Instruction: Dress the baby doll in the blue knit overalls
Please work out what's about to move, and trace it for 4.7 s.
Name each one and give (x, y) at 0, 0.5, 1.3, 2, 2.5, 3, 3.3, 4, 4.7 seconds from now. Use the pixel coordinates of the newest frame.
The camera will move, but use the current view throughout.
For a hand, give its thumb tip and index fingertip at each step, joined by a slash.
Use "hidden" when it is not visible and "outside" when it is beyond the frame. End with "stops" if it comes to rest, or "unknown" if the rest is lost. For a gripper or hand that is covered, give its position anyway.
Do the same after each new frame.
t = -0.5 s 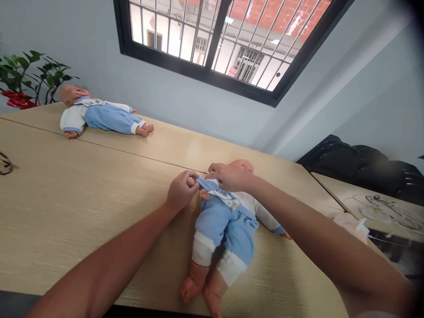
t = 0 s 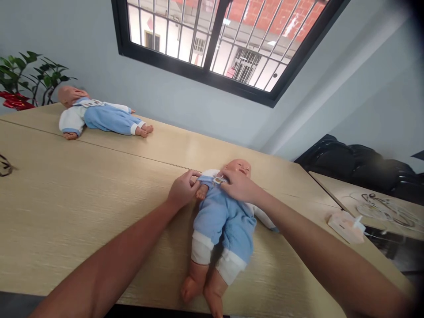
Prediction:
left hand: (198, 181)/(200, 177) (196, 178)/(196, 175) (202, 188)/(202, 181) (187, 181)/(189, 182) (189, 187)/(186, 193) (190, 188)/(183, 194) (188, 187)/(179, 195) unknown
right hand: (222, 184)/(218, 182) (201, 176)/(204, 180) (200, 172)/(208, 174) (222, 173)/(229, 176) unknown

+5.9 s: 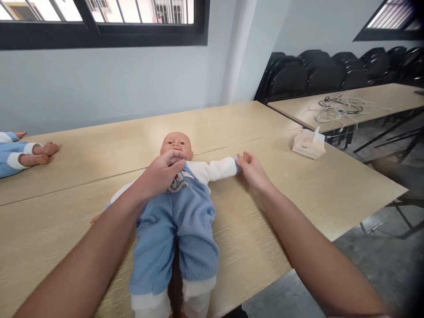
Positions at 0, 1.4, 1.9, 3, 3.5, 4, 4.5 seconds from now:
baby doll in blue overalls: (176, 208) (177, 208) (177, 206) (175, 205) (173, 204) (177, 209) (181, 216)
left hand: (187, 161)/(188, 161) (185, 168)/(190, 168) (185, 170)/(184, 173) (176, 164)/(181, 162) (177, 165)/(177, 170) (196, 183)/(190, 174) (198, 183)/(195, 180)

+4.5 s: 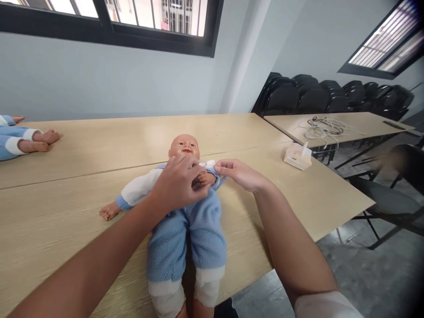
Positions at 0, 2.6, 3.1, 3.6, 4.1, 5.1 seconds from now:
baby doll in blue overalls: (187, 210) (173, 204) (176, 204) (171, 206) (172, 207) (178, 207)
left hand: (204, 181)/(202, 178) (173, 146)/(173, 148) (180, 154)/(179, 149) (183, 157)/(180, 154) (183, 160)/(182, 154) (204, 176)/(203, 167)

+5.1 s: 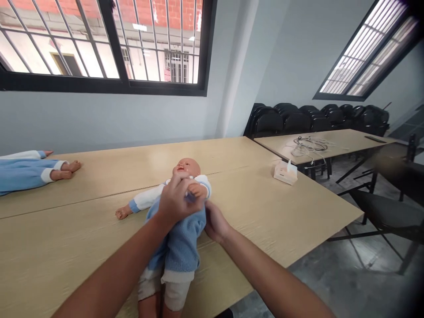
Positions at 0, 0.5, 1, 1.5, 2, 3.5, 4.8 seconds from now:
left hand: (198, 191)/(197, 184) (235, 235)/(234, 224) (148, 282)/(149, 273) (150, 280)/(148, 267) (146, 276)/(148, 273) outside/(138, 308) outside
right hand: (199, 201)/(193, 200) (216, 199)/(212, 199) (223, 211)/(221, 205) (201, 283)/(196, 286) outside outside (204, 302)/(200, 297)

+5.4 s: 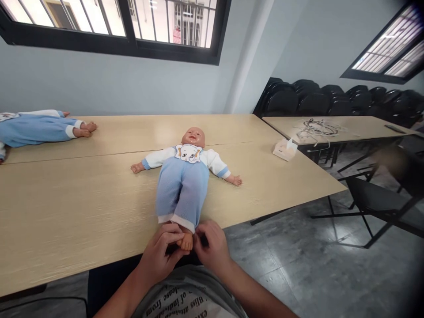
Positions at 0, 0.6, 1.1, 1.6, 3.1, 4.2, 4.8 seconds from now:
baby doll in blue overalls: (185, 172) (184, 169) (183, 170) (180, 169) (187, 169) (188, 165) (220, 137)
left hand: (183, 245)/(181, 237) (186, 244)/(186, 230) (217, 167)/(213, 166) (217, 169)/(213, 169) (153, 167)/(150, 160) (152, 169)/(155, 168) (153, 173)/(156, 174)
right hand: (197, 231)/(195, 235) (225, 178)/(226, 176) (220, 178)/(220, 181) (220, 179)/(220, 180) (232, 166)/(233, 158) (166, 192)/(167, 174) (198, 133)/(202, 130)

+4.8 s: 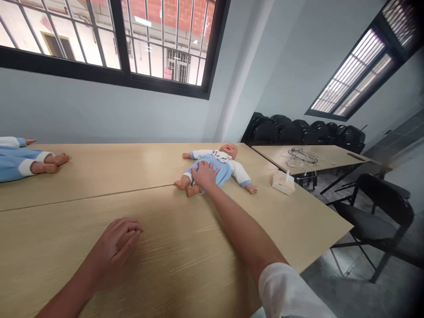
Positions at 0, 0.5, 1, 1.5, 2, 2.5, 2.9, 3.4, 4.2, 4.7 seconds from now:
baby doll in blue overalls: (215, 168) (235, 154) (238, 150) stops
baby doll in blue overalls: (4, 163) (4, 163) (4, 163) outside outside (18, 175) (50, 200) (113, 236) (143, 247) (125, 246)
left hand: (138, 233)/(142, 232) (148, 240)/(152, 242) (142, 220)/(143, 222) (55, 164)/(47, 156) (59, 169)/(56, 173) (74, 198)/(81, 206) (75, 242)/(91, 251) outside outside (98, 221)/(100, 209)
right hand: (194, 168)/(197, 164) (214, 144)/(218, 149) unknown

